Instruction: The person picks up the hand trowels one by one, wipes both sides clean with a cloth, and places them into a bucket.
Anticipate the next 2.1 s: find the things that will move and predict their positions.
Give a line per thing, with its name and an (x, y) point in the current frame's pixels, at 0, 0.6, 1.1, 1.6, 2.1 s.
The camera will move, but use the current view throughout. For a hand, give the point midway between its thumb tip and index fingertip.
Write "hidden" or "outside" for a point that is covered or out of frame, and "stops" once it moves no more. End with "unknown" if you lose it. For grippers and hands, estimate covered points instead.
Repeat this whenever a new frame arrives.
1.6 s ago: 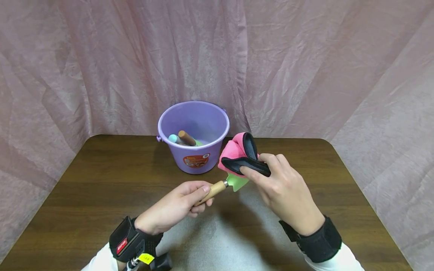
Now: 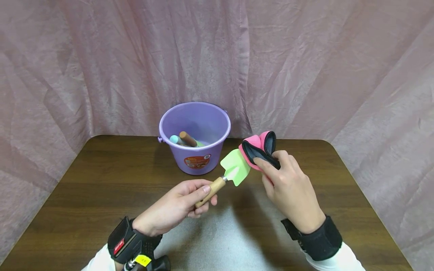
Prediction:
pink and black folded cloth: (260, 152) (245, 160) (245, 160) (257, 149) (269, 146)
right hand: (259, 165) (244, 173) (247, 172) (261, 163) (270, 159)

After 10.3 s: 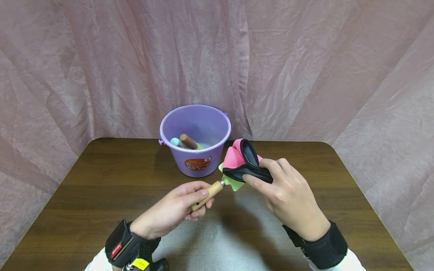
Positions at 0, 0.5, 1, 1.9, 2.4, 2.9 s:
light green hand trowel with pale wooden handle: (222, 182) (222, 182) (221, 178) (219, 172) (218, 170) (210, 158)
pink and black folded cloth: (245, 163) (258, 153) (266, 154) (249, 171) (242, 180) (240, 186)
left hand: (210, 196) (209, 195) (210, 190) (209, 184) (207, 181) (198, 171)
right hand: (248, 176) (262, 166) (265, 164) (249, 181) (244, 190) (244, 196)

